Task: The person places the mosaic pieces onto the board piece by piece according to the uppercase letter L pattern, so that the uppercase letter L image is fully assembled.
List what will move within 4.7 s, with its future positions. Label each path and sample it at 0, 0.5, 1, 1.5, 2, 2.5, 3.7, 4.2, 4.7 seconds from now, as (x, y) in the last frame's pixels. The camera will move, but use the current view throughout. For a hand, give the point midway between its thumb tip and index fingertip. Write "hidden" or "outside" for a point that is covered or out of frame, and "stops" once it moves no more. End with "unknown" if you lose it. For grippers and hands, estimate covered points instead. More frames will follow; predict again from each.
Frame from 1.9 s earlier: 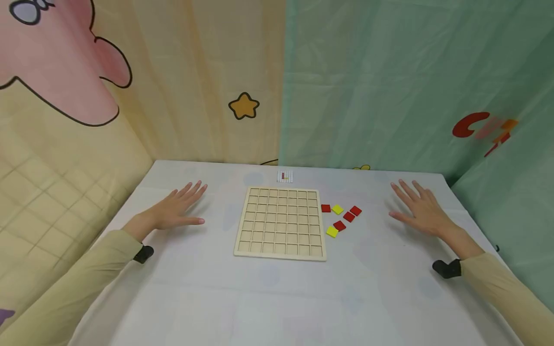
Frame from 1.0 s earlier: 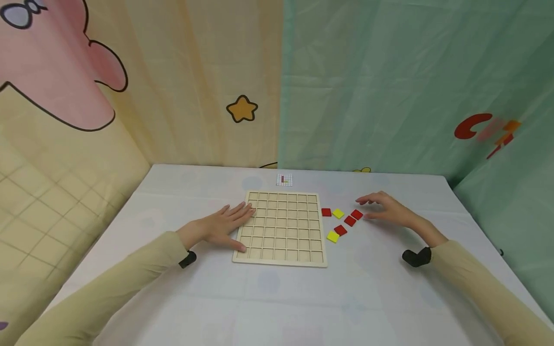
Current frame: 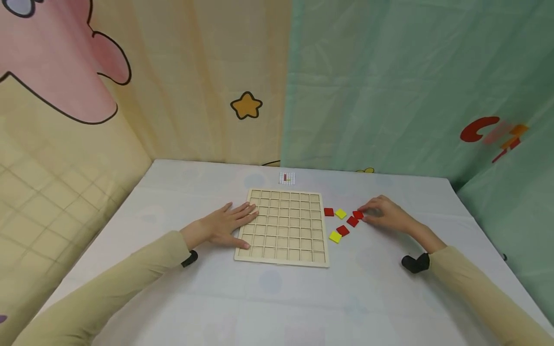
red square tile: (358, 214) (359, 214) (359, 208) (343, 202) (314, 199) (292, 198) (274, 203) stops
right hand: (361, 216) (362, 216) (364, 210) (345, 203) (317, 201) (293, 201) (274, 203) (285, 198) (304, 198)

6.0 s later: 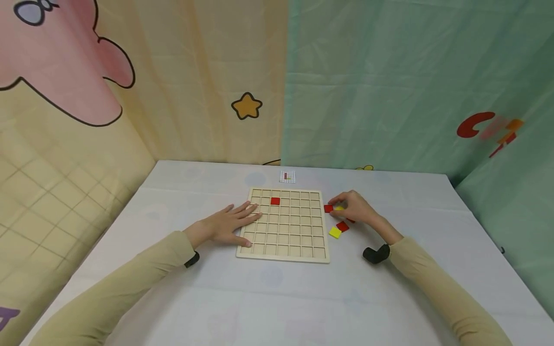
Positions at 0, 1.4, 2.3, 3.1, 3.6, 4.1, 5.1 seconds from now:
red square tile: (329, 209) (318, 202) (286, 205) (274, 207) stops
right hand: (328, 210) (317, 204) (284, 207) (273, 209) (273, 209) (286, 204) (339, 200)

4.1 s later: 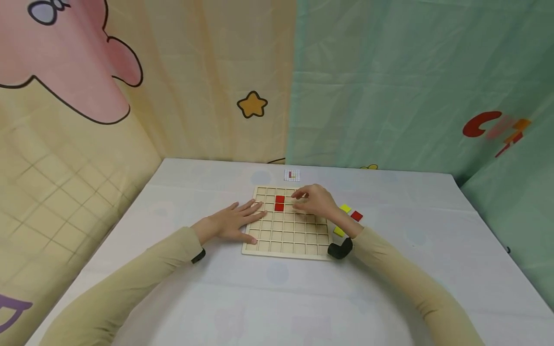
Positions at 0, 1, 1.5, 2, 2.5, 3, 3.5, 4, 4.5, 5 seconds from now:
red square tile: (357, 216) (357, 216) (357, 216) (357, 214) (359, 216) (358, 215) (348, 206) (326, 205) (307, 207) (290, 211)
right hand: (290, 202) (343, 198) (358, 210) (358, 217) (360, 218) (360, 217) (349, 210) (326, 208) (306, 209) (288, 213)

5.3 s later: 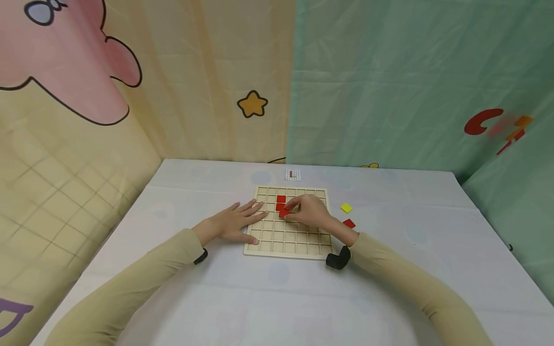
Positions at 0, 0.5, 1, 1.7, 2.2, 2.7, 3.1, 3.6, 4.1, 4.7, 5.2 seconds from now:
red square tile: (349, 224) (349, 224) (349, 224) (349, 224) (349, 224) (349, 224) (349, 224) (350, 224) (350, 224) (349, 219) (336, 212)
right hand: (282, 215) (279, 217) (278, 217) (301, 209) (329, 203) (346, 215) (349, 224) (349, 227) (350, 227) (351, 221) (336, 215)

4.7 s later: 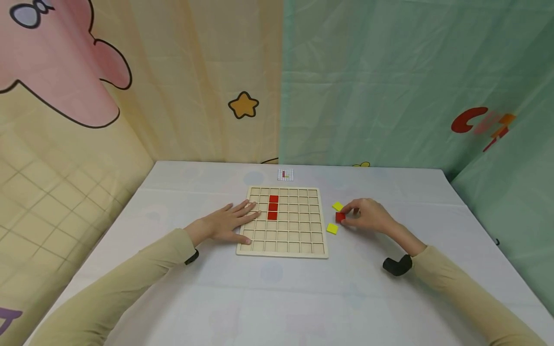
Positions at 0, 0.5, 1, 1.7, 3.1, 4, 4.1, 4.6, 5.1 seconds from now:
red square tile: (340, 217) (327, 211) (308, 211) (286, 216) (272, 225) stops
right hand: (342, 220) (327, 214) (308, 214) (285, 219) (270, 226) (281, 217) (284, 216) (308, 211) (329, 219)

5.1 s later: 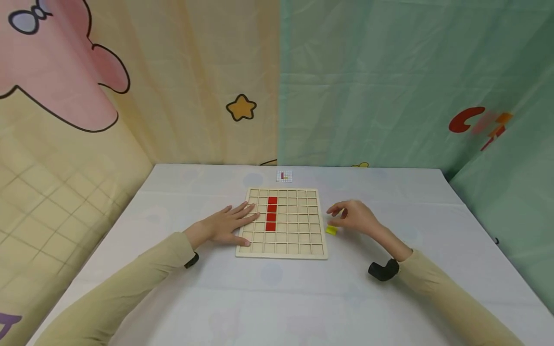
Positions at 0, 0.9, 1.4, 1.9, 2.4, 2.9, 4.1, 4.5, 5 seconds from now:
yellow square tile: (332, 230) (331, 228) (328, 218) (309, 215) (291, 219) (283, 225) stops
right hand: (327, 221) (332, 231) (329, 222) (310, 218) (290, 221) (281, 227) (307, 213) (329, 204) (339, 210)

